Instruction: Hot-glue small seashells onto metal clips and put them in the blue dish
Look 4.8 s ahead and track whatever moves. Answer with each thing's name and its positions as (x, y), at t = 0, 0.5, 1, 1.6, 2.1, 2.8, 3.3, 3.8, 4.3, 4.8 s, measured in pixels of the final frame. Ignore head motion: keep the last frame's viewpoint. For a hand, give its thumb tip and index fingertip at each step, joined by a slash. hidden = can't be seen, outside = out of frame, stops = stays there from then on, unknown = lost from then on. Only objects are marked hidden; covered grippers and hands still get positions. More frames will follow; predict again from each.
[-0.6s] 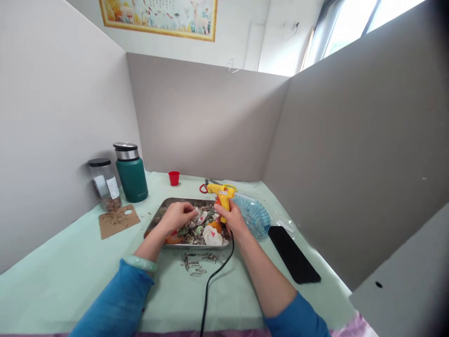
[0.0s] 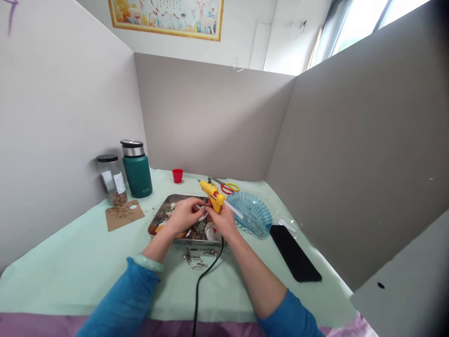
yellow hot glue gun: (213, 194) (216, 194) (218, 195) (199, 194) (198, 199) (198, 191) (208, 191) (211, 195) (214, 188) (205, 200)
grey speckled seashell: hidden (199, 207) (180, 194) (167, 197) (192, 207) (190, 202) hidden hidden hidden hidden
left hand: (204, 210)/(205, 208) (203, 210)/(206, 205) (177, 193)/(181, 188) (166, 200)/(170, 189) (194, 210)/(194, 204) (192, 205)/(194, 200) (177, 208)/(180, 212) (178, 217)/(182, 220) (190, 203)/(191, 204) (201, 205)/(198, 208)
right hand: (208, 207)/(209, 203) (208, 206)/(208, 204) (210, 206)/(212, 202) (192, 207)/(194, 202) (192, 213)/(196, 201) (191, 204)/(193, 197) (201, 202)/(199, 204) (204, 204)/(203, 204) (205, 196)/(204, 197) (198, 210)/(201, 206)

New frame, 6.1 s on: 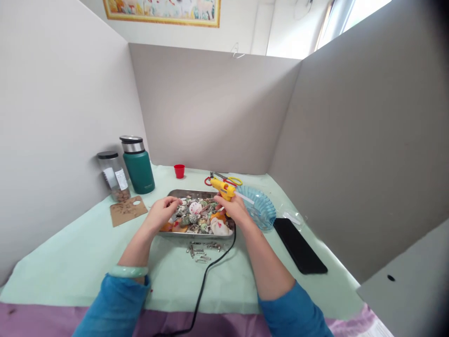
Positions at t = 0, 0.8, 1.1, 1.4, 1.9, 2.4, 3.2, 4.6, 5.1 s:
yellow hot glue gun: (224, 188) (227, 185) (226, 188) (224, 188) (221, 190) (223, 189) (223, 190) (232, 191) (233, 195)

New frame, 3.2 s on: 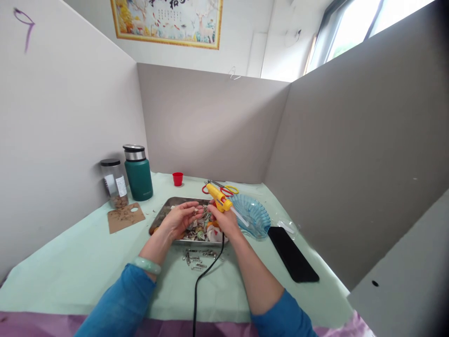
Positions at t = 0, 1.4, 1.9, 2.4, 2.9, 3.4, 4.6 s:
yellow hot glue gun: (220, 198) (228, 199) (229, 203) (228, 203) (222, 199) stops
small metal clip: (199, 209) hidden hidden hidden hidden (208, 208) (193, 201)
left hand: (197, 210)/(198, 204) (195, 232)/(199, 237) (199, 234)/(200, 243) (199, 224)/(199, 228) (204, 214)/(206, 211) (207, 208)/(205, 210) (196, 201)/(193, 202)

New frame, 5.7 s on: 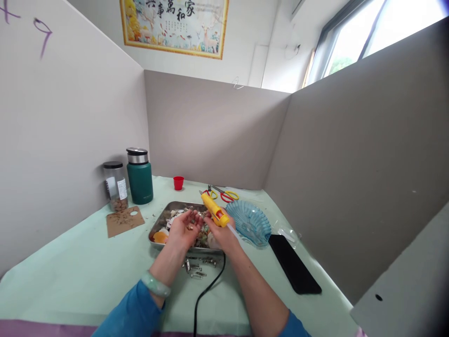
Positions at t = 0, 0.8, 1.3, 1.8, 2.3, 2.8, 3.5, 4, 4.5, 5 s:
yellow hot glue gun: (215, 210) (219, 216) (216, 218) (215, 218) (215, 219) (218, 217) (216, 218) stops
right hand: (206, 217)/(208, 212) (211, 223)/(210, 233) (208, 224)/(207, 232) (207, 225)/(208, 235) (207, 225)/(207, 234) (209, 224)/(207, 228) (208, 225)/(208, 233) stops

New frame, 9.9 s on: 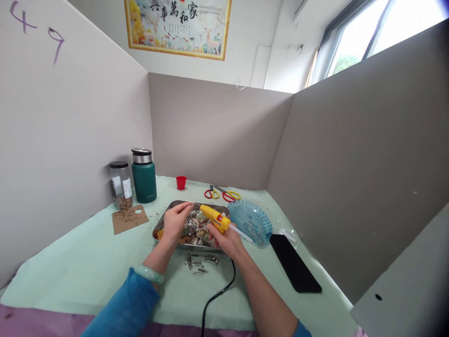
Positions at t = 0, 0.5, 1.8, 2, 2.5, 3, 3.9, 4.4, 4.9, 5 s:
yellow hot glue gun: (215, 218) (215, 218) (215, 213) (213, 215) (222, 214) (223, 213) (230, 215) stops
small metal clip: (195, 204) (195, 204) (196, 205) (197, 206) (203, 210) (206, 214) (210, 214) stops
tiny tan seashell: hidden hidden (197, 223) (198, 225) (204, 221) (208, 219) (214, 216) stops
left hand: (193, 206)/(193, 204) (194, 206)/(193, 204) (195, 205)/(195, 206) (197, 206)/(197, 207) (202, 207)/(201, 209) (206, 214)/(202, 213) (208, 215)/(206, 213) (211, 218)/(212, 215) stops
right hand: (208, 224)/(209, 230) (208, 225)/(209, 231) (202, 221)/(205, 217) (202, 225)/(205, 216) (207, 221)/(210, 217) (212, 221)/(215, 216) (217, 216)/(220, 211) stops

